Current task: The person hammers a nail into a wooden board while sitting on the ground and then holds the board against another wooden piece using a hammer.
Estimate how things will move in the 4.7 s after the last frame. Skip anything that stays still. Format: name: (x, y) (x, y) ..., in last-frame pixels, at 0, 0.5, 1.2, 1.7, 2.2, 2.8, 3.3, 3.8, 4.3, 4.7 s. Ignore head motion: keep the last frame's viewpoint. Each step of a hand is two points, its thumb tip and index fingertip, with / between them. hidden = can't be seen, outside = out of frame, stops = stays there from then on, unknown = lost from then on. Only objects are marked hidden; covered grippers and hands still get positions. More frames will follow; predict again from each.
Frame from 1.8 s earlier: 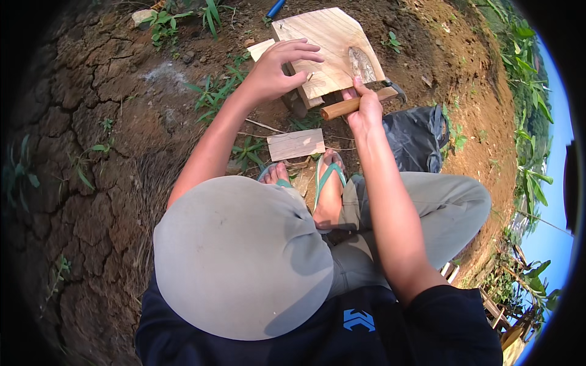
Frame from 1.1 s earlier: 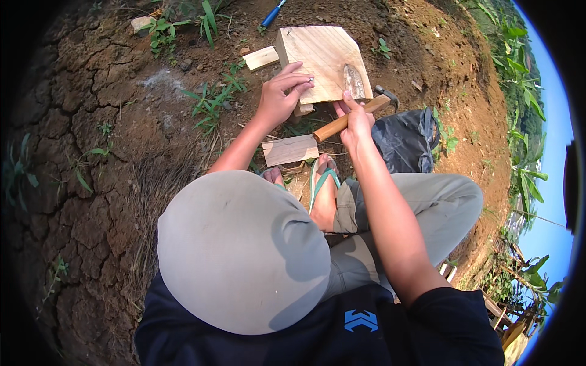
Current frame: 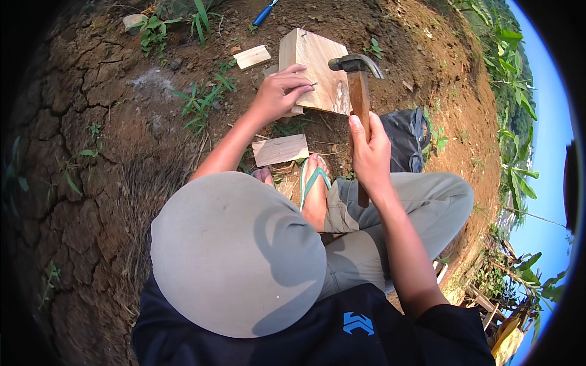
claw hammer with wooden handle: (360, 112) (365, 131) (347, 104) (309, 83) (267, 87) (289, 99) (352, 119) (343, 94) (341, 94) (339, 87)
wide wooden board with knot: (324, 72) (327, 84) (322, 84) (280, 120) (257, 125) (259, 123) (264, 120) (274, 133) (271, 133) (262, 123)
thick wooden block: (288, 57) (300, 66) (297, 77) (249, 98) (243, 89) (246, 88) (247, 86) (260, 102) (257, 106) (249, 94)
small metal nail: (312, 85) (321, 94) (316, 99) (274, 109) (244, 110) (259, 108) hidden hidden hidden hidden
left hand: (308, 88)/(310, 85) (316, 96)/(316, 94) (292, 101)/(284, 83) (227, 133)/(231, 122) (250, 139)/(231, 125) (246, 123)/(235, 115) (248, 117)/(239, 114) (258, 144)/(250, 134) (245, 148)/(239, 131) (228, 131)/(226, 118)
right hand: (355, 118)/(354, 118) (348, 124)/(355, 130) (327, 96)/(340, 94) (282, 107)/(300, 96) (250, 112)/(265, 101) (267, 113)/(284, 106) (343, 118)/(349, 122) (323, 81)/(325, 84) (315, 101)/(325, 83) (314, 94)/(323, 77)

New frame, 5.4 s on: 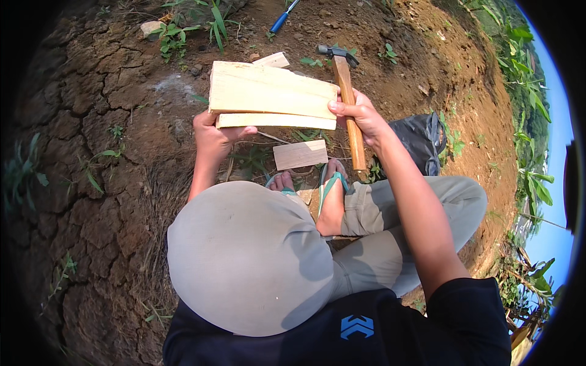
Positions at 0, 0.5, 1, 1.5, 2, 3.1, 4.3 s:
claw hammer with wooden handle: (349, 105) (359, 116) (360, 109) (360, 97) stops
wide wooden board with knot: (277, 121) (262, 127) (273, 138) (291, 142) (282, 133) (289, 126) (282, 148)
thick wooden block: (272, 91) (269, 95) (277, 106) (318, 108) (386, 93) (362, 116) (341, 91)
left hand: (257, 127)/(242, 104) (240, 125)/(227, 116) (256, 135)/(243, 123) (279, 144)/(270, 128) (264, 134)/(251, 125) (285, 88)/(265, 94) (257, 113)/(246, 130)
right hand: (327, 104)/(334, 92) (353, 116)/(363, 112) (326, 71)/(330, 68) (273, 67)/(274, 89) (370, 31)/(351, 66) (378, 103)/(371, 104) (305, 76)/(325, 56)

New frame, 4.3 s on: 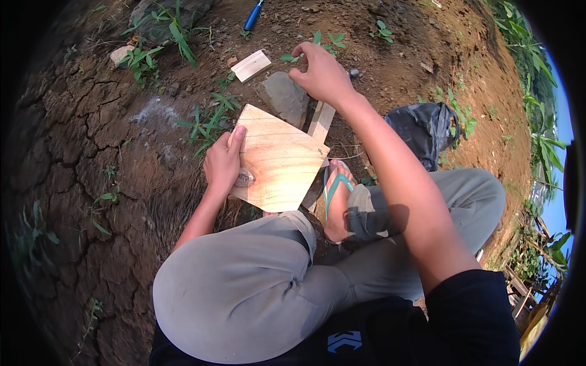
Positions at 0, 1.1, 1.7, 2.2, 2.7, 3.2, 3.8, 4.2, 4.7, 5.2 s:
wide wooden board with knot: (277, 159) (287, 176) (275, 166) (273, 147) (275, 145) (261, 133) (263, 131) (268, 129) (262, 131) (258, 131)
thick wooden block: (320, 124) (320, 124) (320, 124) (277, 81) (267, 79) (295, 78) (299, 75) (282, 62) (278, 65) (272, 61)
flat gray stone: (285, 97) (256, 125) (246, 111) (246, 111) (246, 111) hidden hidden hidden hidden hidden
left hand: (242, 128)/(237, 144) (244, 156)/(246, 170) (227, 150)/(238, 159) (229, 137)/(242, 151) (232, 142)/(243, 150) (223, 112)/(226, 123) (228, 111)/(231, 119) (230, 120)/(232, 127) (227, 122)/(230, 125) (223, 121)/(226, 122)
right hand: (289, 76)/(309, 47) (272, 124)/(229, 130) (279, 59)/(282, 47) (295, 103)/(302, 96) (294, 121)/(301, 94) (293, 123)/(307, 104) (293, 119)/(307, 101) (295, 101)/(301, 82) (287, 105)/(297, 85) (336, 112)/(337, 108)

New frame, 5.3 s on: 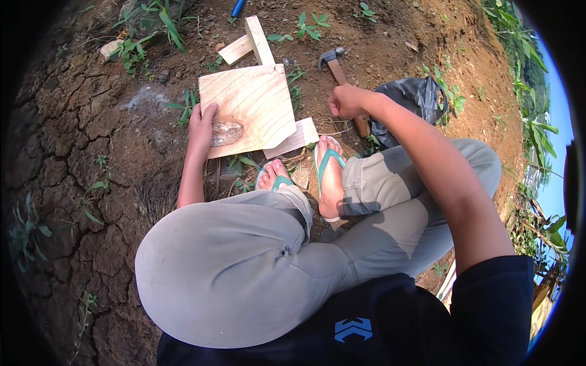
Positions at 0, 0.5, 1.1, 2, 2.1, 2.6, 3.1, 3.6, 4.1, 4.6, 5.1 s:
wide wooden board with knot: (247, 110) (247, 109) (248, 109) (261, 112) (267, 111) stops
small metal nail: hidden hidden (314, 63) (243, 73) (242, 74) (241, 73) (230, 85) (228, 87) (226, 88) (231, 82) (228, 87)
left hand: (212, 103)/(213, 103) (188, 113)/(186, 108) (225, 115)/(201, 103) (247, 127)/(223, 120) (253, 127)/(228, 118) (247, 124)/(225, 118) (251, 125)/(228, 119) (250, 124)/(227, 118) (250, 125)/(227, 118) (247, 122)/(225, 114) (246, 123)/(224, 116)
right hand: (339, 108)/(337, 108) (346, 107)/(343, 107) (320, 70)/(322, 64) (248, 76)/(248, 73) (248, 77)/(247, 73) (247, 72)/(247, 68) (233, 81)/(236, 77) (229, 84)/(233, 80) (228, 87)/(232, 83) (233, 77)/(232, 73) (232, 82)/(230, 79)

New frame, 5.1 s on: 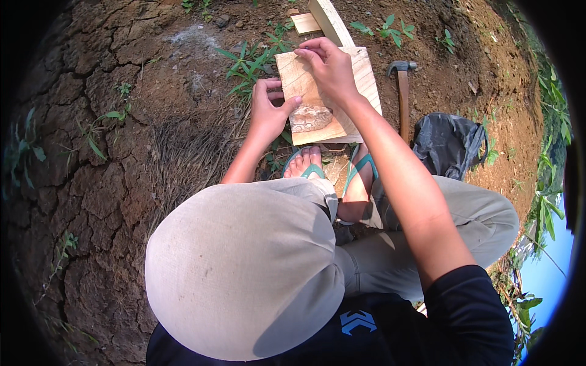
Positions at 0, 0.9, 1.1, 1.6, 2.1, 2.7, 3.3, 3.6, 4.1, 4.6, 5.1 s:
claw hammer with wooden handle: (404, 102) (404, 102) (404, 102) (404, 102) (404, 102) (411, 102) (335, 83) stops
left hand: (300, 98)/(278, 83) (293, 58)/(293, 49) (292, 58)/(292, 53) (291, 58)/(291, 53) (290, 59)/(289, 53) (293, 58)/(292, 54) (293, 56)/(294, 53) (294, 57)/(291, 53) stops
right hand: (304, 51)/(301, 47) (299, 59)/(308, 48) (297, 60)/(306, 48) (323, 66)/(332, 41) (380, 92)/(391, 79) (407, 106)/(421, 107) (339, 99)/(345, 88) (337, 102)/(344, 88) (334, 102)/(341, 88) (336, 102)/(344, 88) (339, 104)/(345, 91)

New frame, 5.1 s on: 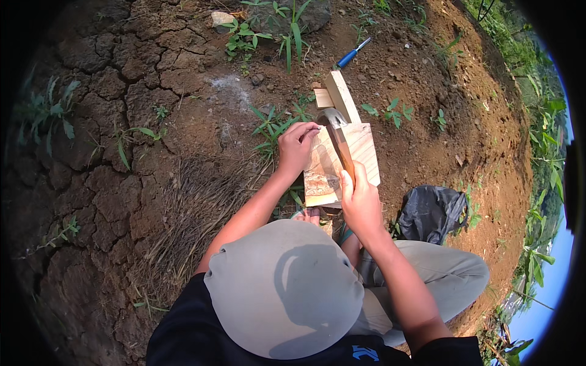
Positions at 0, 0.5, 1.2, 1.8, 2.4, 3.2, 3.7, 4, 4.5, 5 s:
claw hammer with wooden handle: (346, 157) (351, 158) (346, 163) (371, 160) (390, 166) (389, 185) (390, 184) (377, 195) (375, 197) (376, 189)
wide wooden board with knot: (341, 165) (341, 165) (341, 165) (345, 165) (344, 163) (344, 174) (345, 174) (335, 173) stops
thick wooden block: (342, 98) (342, 98) (342, 98) (342, 98) (348, 98) (360, 114) (360, 112) (364, 119) (368, 124) (366, 119)
small metal nail: (318, 129) (319, 129) (319, 130) (324, 136) (325, 141) stops
left hand: (316, 130)/(314, 126) (317, 133)/(316, 128) (319, 132)/(318, 127) (322, 140)/(317, 125) (317, 150)/(291, 143) (323, 182)/(313, 185) (332, 182)/(329, 180) (318, 181)/(307, 178) (307, 174)/(305, 174) (316, 174)/(311, 172)
right hand: (345, 175)/(351, 164) (344, 175)/(349, 165) (346, 176)/(352, 166) (366, 177)/(368, 170) (368, 171)/(382, 173) (367, 190)/(379, 190) (369, 188)/(380, 188) (355, 194)/(368, 198) (350, 197)/(366, 197) (361, 188)/(371, 189)

